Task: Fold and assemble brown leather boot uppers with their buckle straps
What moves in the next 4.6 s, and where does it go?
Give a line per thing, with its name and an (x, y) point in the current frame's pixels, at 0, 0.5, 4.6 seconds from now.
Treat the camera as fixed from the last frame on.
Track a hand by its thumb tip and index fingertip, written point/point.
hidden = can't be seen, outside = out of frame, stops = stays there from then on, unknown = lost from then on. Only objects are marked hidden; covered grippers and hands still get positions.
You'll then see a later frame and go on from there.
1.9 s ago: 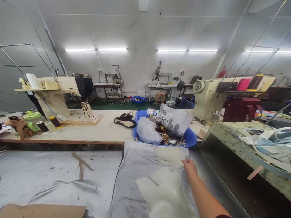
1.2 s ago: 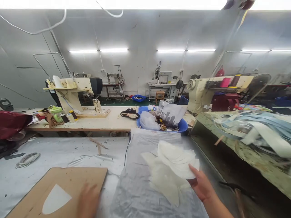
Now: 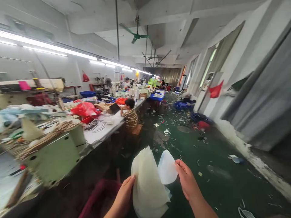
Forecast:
stack of white toe reinforcement sheets: (148, 183) (165, 134) (151, 86)
rounded white toe reinforcement sheet: (167, 168) (185, 129) hidden
left hand: (137, 172)/(139, 175) (158, 129)/(160, 131) (150, 87)/(150, 88)
right hand: (173, 161)/(173, 168) (188, 127)/(189, 127) unknown

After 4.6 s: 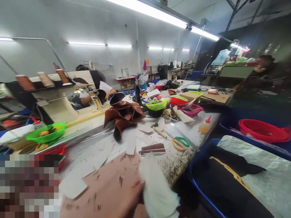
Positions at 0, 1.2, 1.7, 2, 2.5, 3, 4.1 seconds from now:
stack of white toe reinforcement sheets: (157, 188) hidden hidden (180, 156) stops
left hand: (147, 177)/(150, 180) outside outside unknown

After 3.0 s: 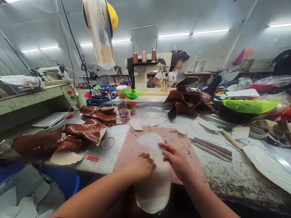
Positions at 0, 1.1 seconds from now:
rounded white toe reinforcement sheet: (151, 144) (155, 164)
brown leather boot upper with buckle strap: (152, 179) (150, 186)
right hand: (164, 150)/(160, 145) (166, 169)/(160, 166)

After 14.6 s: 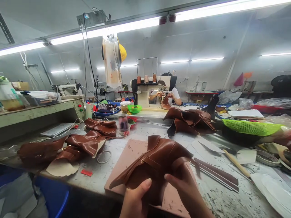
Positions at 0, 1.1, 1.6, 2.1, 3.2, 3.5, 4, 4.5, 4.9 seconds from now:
brown leather boot upper with buckle strap: (152, 166) (152, 174) (149, 177) (146, 180) (150, 179) (152, 181) (153, 191) (154, 179) (151, 180)
left hand: (150, 179)/(144, 161) (143, 180)/(142, 167) unknown
right hand: (166, 173)/(167, 159) (154, 191)/(155, 172) unknown

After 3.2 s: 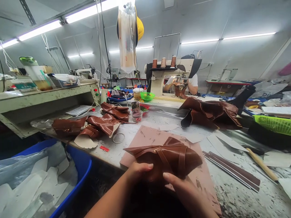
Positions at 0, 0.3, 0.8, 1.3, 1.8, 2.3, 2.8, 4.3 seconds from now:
brown leather boot upper with buckle strap: (163, 160) (165, 162) (165, 171) (168, 161) (166, 162) (163, 160) (161, 157) hidden
left hand: (153, 166)/(156, 163) (155, 164)/(158, 161) (155, 164)/(158, 166) (162, 169)/(177, 173) (154, 168)/(162, 161) unknown
right hand: (166, 173)/(159, 168) (168, 173)/(164, 164) (170, 173)/(168, 165) (176, 154)/(181, 150) (179, 160)/(177, 154) (195, 169)/(212, 158) (163, 185)/(163, 164) unknown

